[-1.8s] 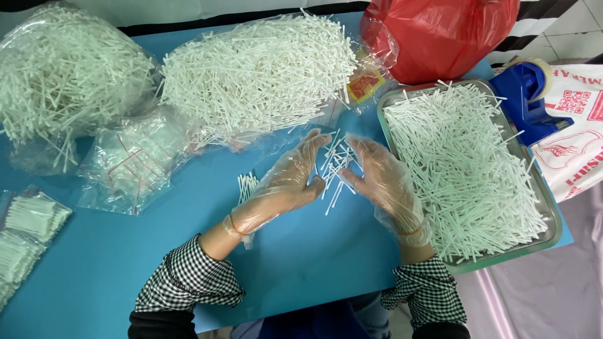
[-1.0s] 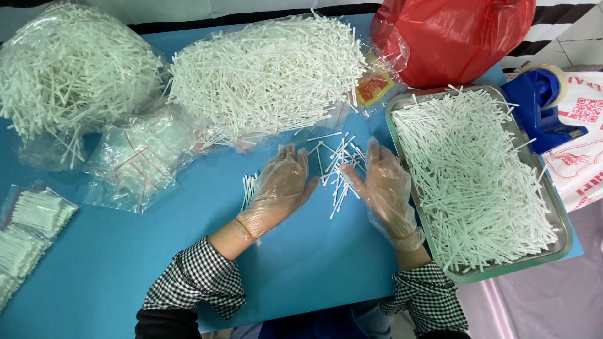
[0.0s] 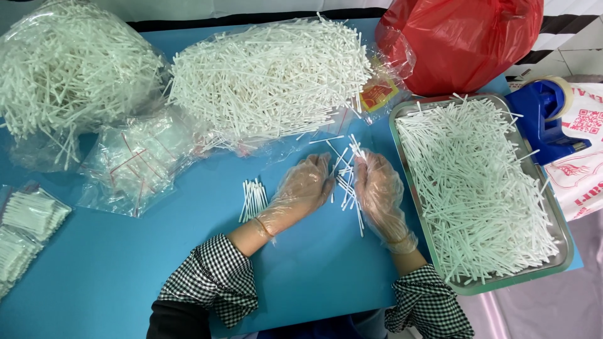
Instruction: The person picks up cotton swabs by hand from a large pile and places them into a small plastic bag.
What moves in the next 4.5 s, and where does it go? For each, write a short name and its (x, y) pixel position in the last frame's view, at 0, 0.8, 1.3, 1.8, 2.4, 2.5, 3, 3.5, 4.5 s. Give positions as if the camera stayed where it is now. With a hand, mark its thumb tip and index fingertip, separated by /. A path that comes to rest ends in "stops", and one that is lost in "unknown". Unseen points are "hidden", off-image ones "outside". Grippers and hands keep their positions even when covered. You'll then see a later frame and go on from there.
small handful of cotton swabs: (357, 153) (343, 178) (362, 160) (337, 188) (325, 195) (323, 197) (310, 205) (308, 207) (308, 198)
loose scattered cotton swabs: (347, 184) (346, 183) (324, 168) stops
left hand: (331, 181)/(326, 159) (343, 193)/(340, 152) (347, 176)/(351, 149) (339, 199)/(351, 195) (302, 206)/(305, 208) (307, 205)/(308, 208) (305, 219)/(318, 217) (314, 212)/(312, 220) (311, 204)/(316, 208)
right hand: (358, 160)/(359, 159) (350, 186)/(348, 181) (360, 178)/(354, 178) (342, 204)/(340, 198) (299, 201)/(282, 186) (304, 202)/(286, 185) (307, 206)/(304, 178) (307, 202)/(307, 196) (343, 176)/(344, 174)

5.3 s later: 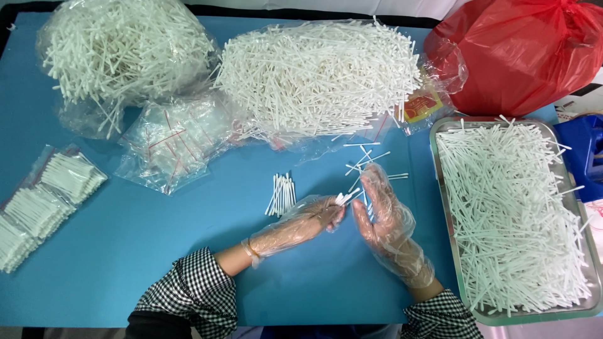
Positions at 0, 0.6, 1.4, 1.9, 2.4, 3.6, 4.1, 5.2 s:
bundle of aligned cotton swabs: (282, 194) (282, 194) (282, 194) (282, 194) (282, 194) (267, 203) (248, 209) (248, 209)
small handful of cotton swabs: (341, 202) (339, 199) (333, 191) (338, 199) hidden hidden hidden hidden
left hand: (335, 208)/(339, 219) (336, 207)/(341, 218) (338, 192)/(340, 212) (340, 201)/(348, 204) (334, 222)/(334, 231) (266, 206)/(266, 184) (151, 163)/(129, 172) (217, 178)/(221, 174)
right hand: (355, 201)/(360, 176) (342, 202)/(344, 188) (367, 202)/(374, 198) (340, 211)/(339, 191) (338, 213)/(333, 207) (276, 186)/(272, 165) (197, 166)/(210, 158) (226, 199)/(242, 205)

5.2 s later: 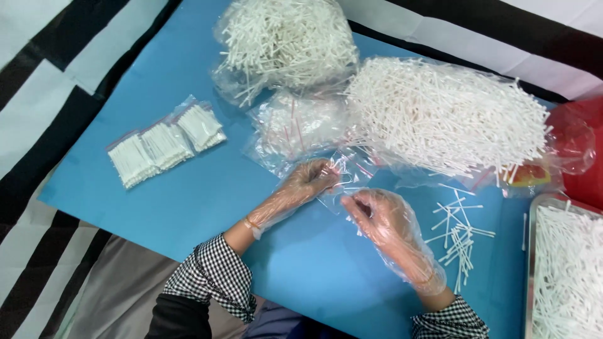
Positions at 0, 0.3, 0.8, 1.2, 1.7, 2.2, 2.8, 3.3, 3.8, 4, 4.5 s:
bundle of aligned cotton swabs: (376, 218) (376, 218) (376, 218) (376, 218) (367, 225) (382, 222) hidden hidden hidden (394, 245) hidden
small clear zip bag: (345, 179) (371, 222) (376, 217) (372, 214) (346, 205) (339, 205) stops
left hand: (336, 178)/(340, 176) (365, 217)/(367, 216) (371, 238)/(372, 189) (369, 239)/(373, 200) (347, 223)/(351, 178) (381, 253)/(373, 217) (372, 238)/(370, 241) (368, 235)/(373, 238) (377, 243)/(374, 250) (384, 250)/(392, 244) (382, 248)/(384, 226)
right hand: (344, 200)/(354, 211) (384, 209)/(388, 198) (370, 216)/(375, 220) (371, 220)/(372, 214) (378, 228)/(353, 200) (385, 228)/(376, 225) (386, 230)/(392, 221) (369, 227)/(361, 227) (403, 260)/(404, 260) (372, 261)/(389, 221) (372, 234)/(369, 206)

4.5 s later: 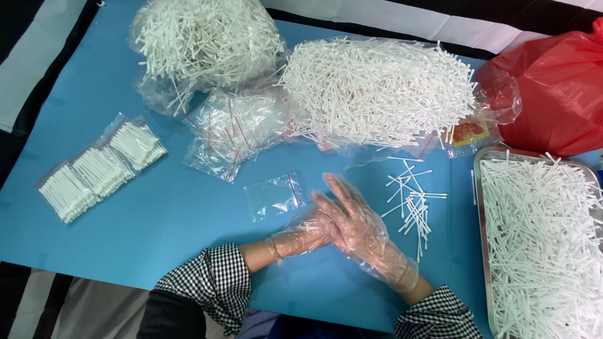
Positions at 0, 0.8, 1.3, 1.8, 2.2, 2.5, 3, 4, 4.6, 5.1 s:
bundle of aligned cotton swabs: hidden hidden hidden (342, 193) (345, 188) (346, 188) (353, 187) (354, 184) (336, 198) (329, 202)
small clear zip bag: (274, 196) (274, 196) (274, 196) (274, 196) (286, 196) (287, 196) (287, 196) (292, 195) (305, 198) (312, 202)
single cotton swab: hidden hidden hidden (319, 204) (323, 198) (324, 199) (319, 171) hidden hidden hidden
left hand: (340, 231)/(339, 209) (344, 226)/(334, 178) (325, 233)/(329, 168) (310, 221)/(299, 164) (304, 213)/(296, 173) (321, 219)/(321, 177) (303, 185)/(300, 180) (307, 219)/(300, 169) (323, 217)/(316, 181) (331, 214)/(330, 187)
right hand: (321, 219)/(311, 193) (324, 216)/(321, 197) (312, 217)/(312, 206) (358, 194)/(354, 186) (357, 192)/(355, 182) (356, 194)/(355, 182) (362, 192)/(361, 182) (361, 193)/(362, 182) (348, 203)/(345, 194) (340, 203)/(342, 198)

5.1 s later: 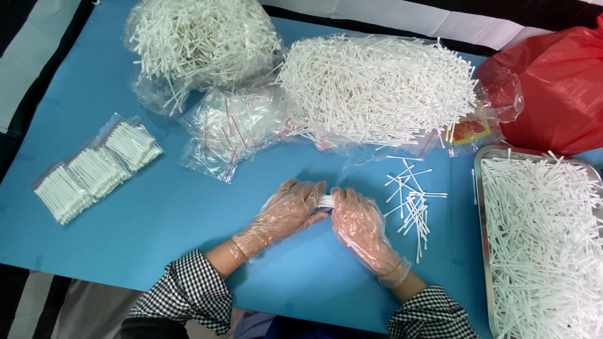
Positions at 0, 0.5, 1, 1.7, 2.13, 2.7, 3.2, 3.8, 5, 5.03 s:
bundle of aligned cotton swabs: (326, 201) (332, 203) (335, 194) (341, 191) (330, 207) (327, 205) (334, 189) stops
small clear zip bag: (307, 201) (318, 205) (326, 199) (340, 195) (332, 205) (329, 204) (336, 191) stops
left hand: (327, 212)/(326, 185) (328, 217)/(329, 177) (340, 199)/(328, 156) (351, 181)/(351, 188) (332, 179)/(337, 189) (329, 175)/(328, 183) (350, 192)/(334, 198) (347, 194)/(337, 198) stops
right hand: (337, 202)/(339, 196) (333, 208)/(339, 180) (328, 203)/(338, 179) (344, 194)/(347, 176) (337, 198)/(338, 189) (335, 199)/(333, 191) (346, 189)/(349, 182) (350, 188)/(357, 183) (346, 193)/(354, 183) (346, 193)/(353, 183)

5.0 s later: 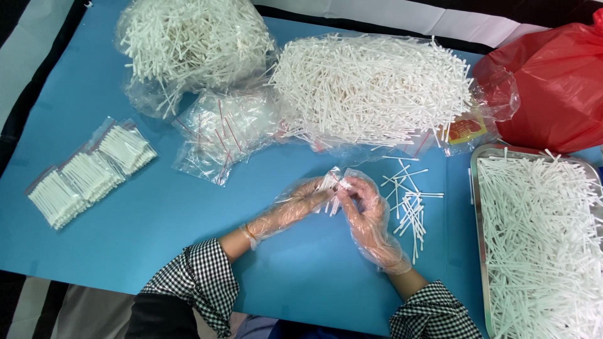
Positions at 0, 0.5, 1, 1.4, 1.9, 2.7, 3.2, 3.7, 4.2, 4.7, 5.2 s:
bundle of aligned cotton swabs: (330, 191) (327, 198) (329, 192) (325, 200) (325, 200) (326, 205) (324, 209) (320, 220) (322, 221) (322, 210) (328, 199)
small clear zip bag: (330, 191) (327, 197) (329, 192) (325, 199) (325, 199) (326, 203) (324, 206) (320, 217) (321, 218) (321, 206) (328, 195)
left hand: (340, 193)/(333, 199) (343, 202)/(339, 198) (335, 201)/(330, 195) (331, 207)/(332, 201) (333, 190)/(332, 191) (334, 192)/(337, 199) (322, 205)/(319, 206) (323, 195)/(326, 202) (320, 192)/(318, 206) (323, 195)/(320, 199) (318, 193)/(316, 185)
right hand: (339, 193)/(347, 183) (340, 194)/(343, 181) (343, 191)/(345, 178) (336, 196)/(343, 183) (339, 192)/(345, 186) (335, 194)/(335, 189) (342, 191)/(345, 183) (329, 200)/(336, 186) (333, 196)/(337, 185) (344, 188)/(346, 180) (327, 196)/(335, 178)

